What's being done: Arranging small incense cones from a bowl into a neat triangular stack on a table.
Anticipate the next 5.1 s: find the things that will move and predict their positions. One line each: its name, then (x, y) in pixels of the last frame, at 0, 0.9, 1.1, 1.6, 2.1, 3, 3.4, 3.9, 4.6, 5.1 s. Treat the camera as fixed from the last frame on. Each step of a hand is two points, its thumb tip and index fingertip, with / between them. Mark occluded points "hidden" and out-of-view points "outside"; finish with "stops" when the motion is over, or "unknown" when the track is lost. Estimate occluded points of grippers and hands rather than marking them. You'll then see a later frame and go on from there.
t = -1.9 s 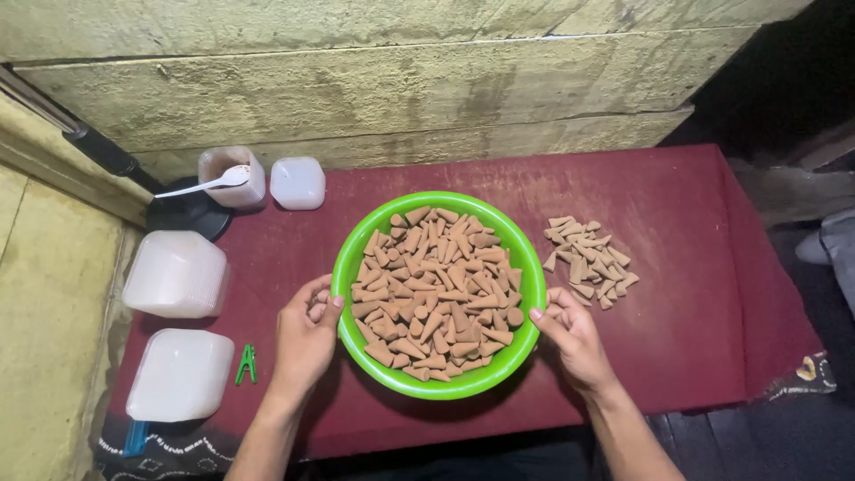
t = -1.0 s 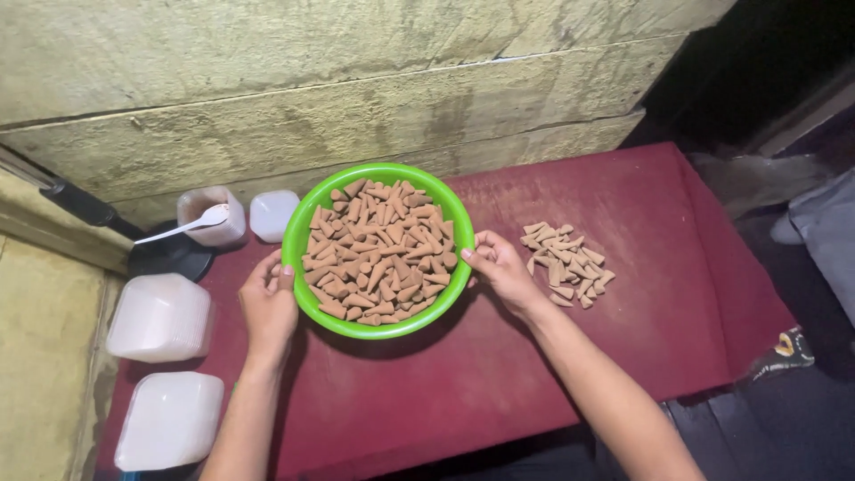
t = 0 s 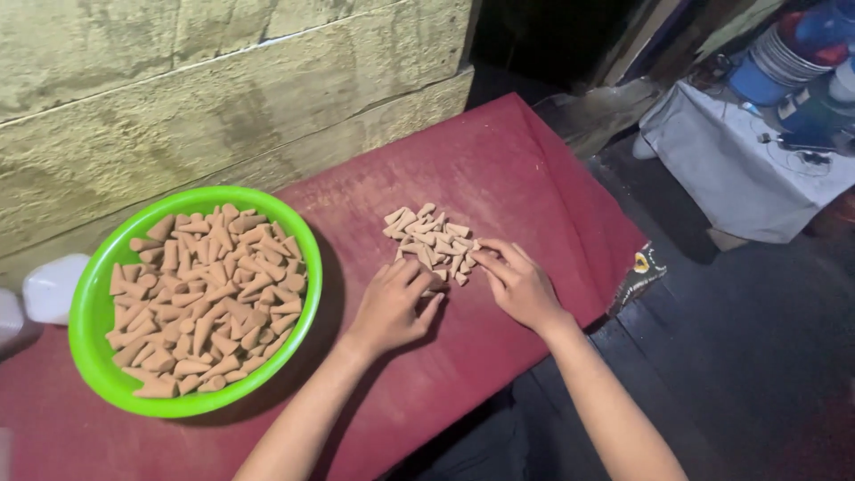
maroon tablecloth: (341, 314) (341, 314) (341, 314) (341, 314) (341, 314) (401, 289) (403, 282) (400, 294) stops
tan incense cone: hidden (483, 262) (507, 252) (523, 263) (532, 256) stops
tan incense cone: hidden (441, 288) (440, 286) (494, 268) (517, 252) stops
left hand: (439, 299)/(437, 287) (435, 297)/(431, 287) (431, 293)/(433, 286) (497, 273)/(501, 268) (516, 258)/(514, 254) (460, 259)/(458, 245) (451, 268)/(461, 253) (444, 268)/(451, 247) (425, 261)/(436, 244) (429, 259)/(429, 247)
right hand: (485, 265)/(469, 257) (491, 263)/(483, 259) (504, 255)/(500, 246) (522, 269)/(524, 258) (535, 262)/(541, 248) (611, 236)/(614, 219) (652, 216)/(657, 205) (641, 213)/(638, 202) (454, 263)/(453, 250) (543, 262)/(552, 251)

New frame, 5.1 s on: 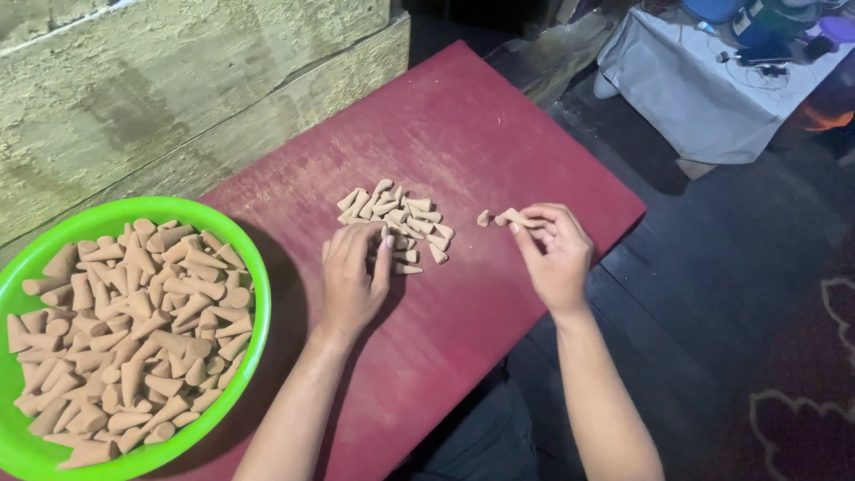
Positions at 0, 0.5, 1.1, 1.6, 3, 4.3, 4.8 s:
tan incense cone: hidden hidden (441, 252) (460, 221) (495, 203) stops
tan incense cone: hidden hidden hidden hidden (430, 279) (528, 217) (518, 218)
left hand: (389, 241)/(386, 228) (397, 245)/(394, 233) (415, 261)/(412, 250) (419, 266)/(410, 251) (413, 284)/(414, 276) (410, 263)/(416, 260) (406, 264)/(406, 250)
right hand: (516, 224)/(523, 210) (518, 205)/(509, 176) (439, 264)/(430, 247) (470, 224)/(467, 220) (439, 286)/(435, 278) (538, 221)/(527, 209) (521, 223)/(519, 198)

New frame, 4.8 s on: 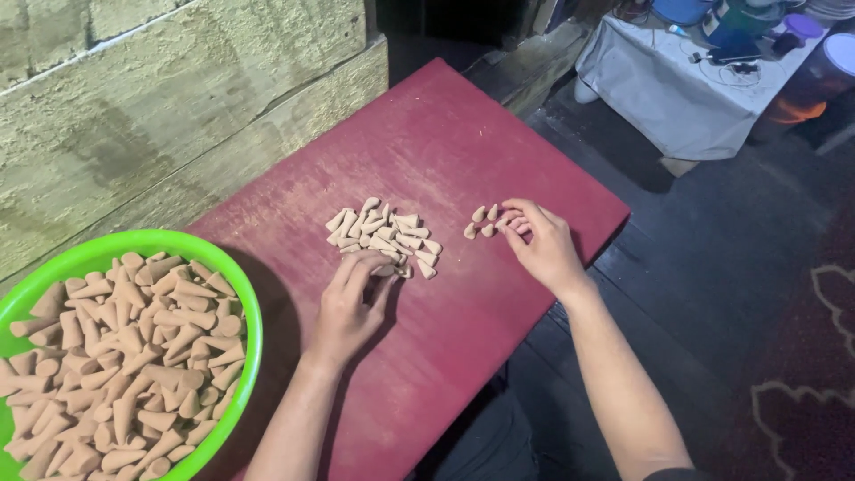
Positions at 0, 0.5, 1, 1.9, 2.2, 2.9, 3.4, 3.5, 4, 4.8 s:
tan incense cone: hidden hidden (407, 280) (484, 230) stops
tan incense cone: hidden hidden hidden hidden (424, 265) (533, 197) (508, 210) stops
tan incense cone: hidden hidden hidden hidden (399, 273) (445, 218) (462, 214) stops
left hand: (393, 277)/(392, 263) (399, 281)/(384, 255) (412, 292)/(399, 279) (395, 274)/(405, 269) (391, 271)/(399, 263) (446, 218)/(451, 211) (463, 217)/(471, 193) (461, 218)/(471, 189) (415, 238)/(420, 224) (410, 234)/(406, 230)
right hand: (505, 230)/(502, 205) (485, 251)/(480, 238) (410, 277)/(402, 278) (469, 249)/(465, 236) (424, 278)/(424, 268) (535, 200)/(538, 186) (513, 215)/(507, 202) (514, 216)/(509, 195) (428, 264)/(424, 241) (418, 308)/(412, 289)

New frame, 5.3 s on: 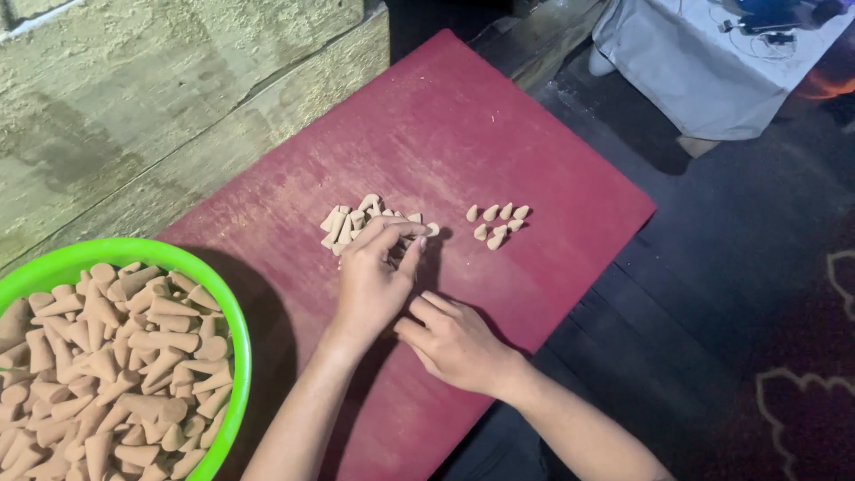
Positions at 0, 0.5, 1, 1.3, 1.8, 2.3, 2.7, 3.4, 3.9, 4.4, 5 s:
tan incense cone: hidden (549, 212) (523, 201) stops
tan incense cone: (430, 230) (445, 235) (460, 225) stops
tan incense cone: hidden hidden hidden hidden (418, 263) (436, 238) (519, 179) (516, 186) stops
tan incense cone: hidden hidden hidden hidden (406, 278) (406, 278) (406, 278) (406, 278) (402, 281) (473, 197) (502, 187)
left hand: (423, 238)/(427, 232) (444, 245)/(450, 231) (463, 232)/(465, 217) (460, 236)/(467, 207) (388, 284)/(391, 271) (382, 291)/(382, 281) (375, 291)/(382, 282) stops
right hand: (400, 331)/(402, 332) (564, 210)/(550, 206) (532, 199)/(521, 188) (537, 196)/(527, 187) (423, 270)/(413, 253) (439, 244)/(424, 232) (522, 175)/(516, 167) (512, 191)/(503, 180) (403, 295)/(396, 274) (476, 205)/(464, 193) (507, 188)/(505, 182)

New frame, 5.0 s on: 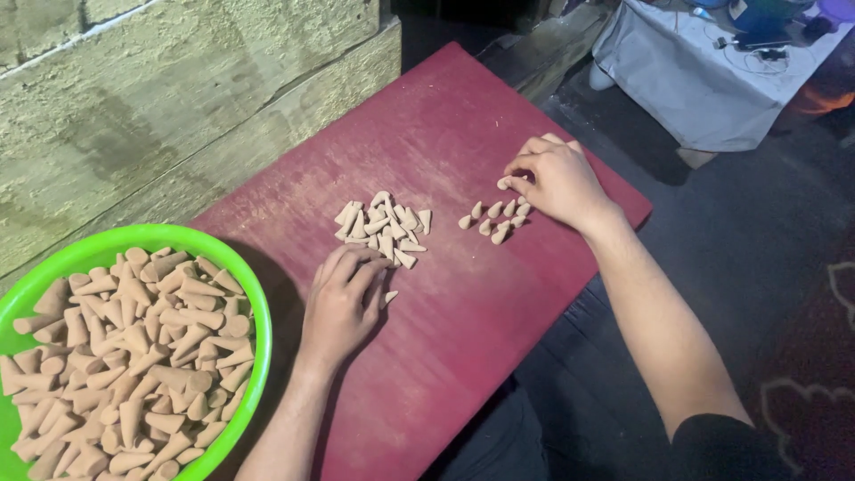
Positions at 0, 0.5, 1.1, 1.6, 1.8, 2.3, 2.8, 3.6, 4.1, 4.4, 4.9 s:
tan incense cone: (425, 220) (423, 224) (430, 201) (489, 181) (494, 193) stops
tan incense cone: hidden hidden hidden hidden hidden (409, 248) (404, 250) (443, 186) (491, 185) stops
left hand: (381, 276)/(390, 265) (380, 276)/(389, 264) (379, 276)/(390, 265) (379, 276)/(388, 266) (379, 276)/(388, 266) (379, 277)/(389, 266) (380, 277)/(389, 265) (377, 278)/(387, 266) (378, 276)/(389, 267) (378, 274)/(389, 266) (362, 271)/(376, 261)
right hand: (510, 184)/(507, 178) (430, 232)/(423, 218) (439, 210)/(425, 198) (492, 170)/(479, 164) (495, 185)/(483, 172) (501, 188)/(496, 174) (408, 266)/(404, 253) (456, 187)/(451, 185) (501, 186)/(502, 180) (488, 180)/(493, 179) (403, 283)/(394, 274)

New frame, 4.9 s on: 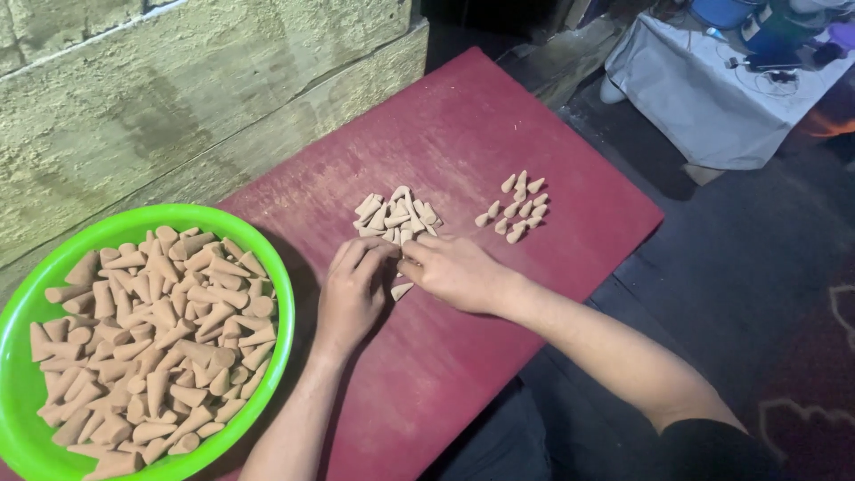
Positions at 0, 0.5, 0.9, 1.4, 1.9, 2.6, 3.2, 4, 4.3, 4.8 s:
tan incense cone: (405, 265) (481, 192) (505, 197) stops
tan incense cone: hidden hidden hidden hidden (399, 263) (501, 172) (501, 180) (508, 180) (508, 180) hidden
tan incense cone: (401, 290) (401, 290) (401, 290) (401, 290) (401, 290) hidden hidden (437, 287) (449, 287) (503, 172)
left hand: (383, 263)/(398, 253) (379, 262)/(397, 255) (381, 262)/(398, 256) (384, 260)/(398, 255) (389, 257)/(381, 252) (422, 293)/(417, 286) (407, 309)/(426, 284) (416, 293)/(438, 285) (446, 295)/(448, 284) (389, 257)/(381, 244)
right hand: (419, 277)/(411, 268) (486, 197)/(480, 190) (512, 194)/(511, 191) (493, 205)/(490, 201) (408, 275)/(408, 268) (503, 175)/(500, 168) (502, 183)/(503, 177) (455, 305)/(449, 282) (456, 292)/(455, 287) (518, 170)/(511, 170)

